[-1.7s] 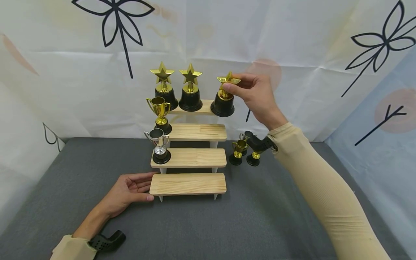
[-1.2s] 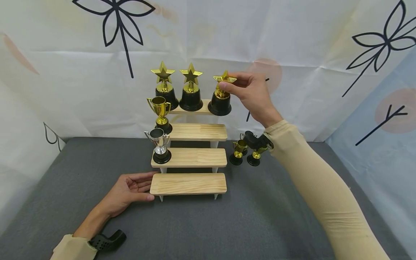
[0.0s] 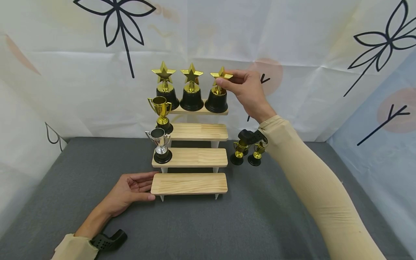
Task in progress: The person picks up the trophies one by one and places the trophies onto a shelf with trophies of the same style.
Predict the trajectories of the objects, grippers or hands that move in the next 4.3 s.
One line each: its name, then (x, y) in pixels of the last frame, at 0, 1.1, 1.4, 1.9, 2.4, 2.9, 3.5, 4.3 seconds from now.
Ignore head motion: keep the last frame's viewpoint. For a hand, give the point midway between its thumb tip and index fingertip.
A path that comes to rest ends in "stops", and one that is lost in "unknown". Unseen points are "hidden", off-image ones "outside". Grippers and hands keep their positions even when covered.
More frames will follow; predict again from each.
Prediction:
right hand: (218, 77) (218, 76) (221, 77) (230, 80) (239, 90) (249, 104) (261, 122) (270, 134)

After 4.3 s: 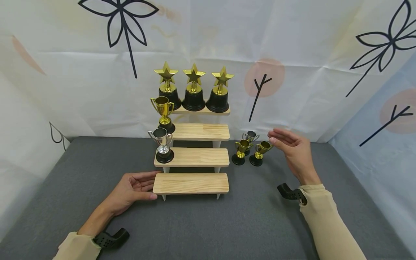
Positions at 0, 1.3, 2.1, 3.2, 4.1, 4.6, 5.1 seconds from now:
right hand: (272, 134) (269, 142) (264, 146) stops

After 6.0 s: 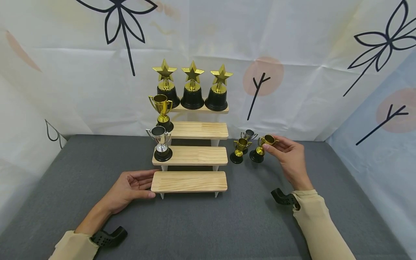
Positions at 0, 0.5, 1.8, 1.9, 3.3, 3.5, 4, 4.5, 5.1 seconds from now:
gold cup trophy: (261, 149) (262, 148) (255, 150) (255, 150) (237, 139) (232, 136) (222, 131) (213, 124) (203, 119)
right hand: (267, 140) (268, 140) (261, 143) (262, 142) (241, 130) (236, 128) (225, 122) (214, 114) (202, 108)

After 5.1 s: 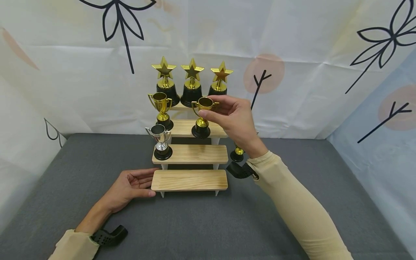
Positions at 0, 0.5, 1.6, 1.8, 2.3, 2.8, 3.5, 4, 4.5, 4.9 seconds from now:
gold cup trophy: (203, 118) (197, 116) (193, 115) stops
right hand: (202, 106) (196, 104) (191, 103) (191, 102) (191, 102) (192, 102) (200, 107) (210, 110) (218, 114) (226, 117)

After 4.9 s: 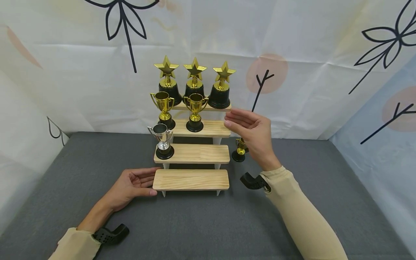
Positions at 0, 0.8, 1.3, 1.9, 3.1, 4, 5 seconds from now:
right hand: (228, 117) (241, 128) (246, 131) (250, 133) (245, 137) (242, 140) (242, 141)

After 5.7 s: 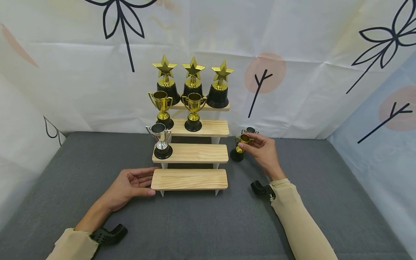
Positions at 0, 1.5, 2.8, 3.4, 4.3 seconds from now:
gold cup trophy: (240, 148) (246, 140) (247, 140) (246, 141) (243, 133)
right hand: (241, 140) (246, 132) (250, 132) (249, 134) (248, 125)

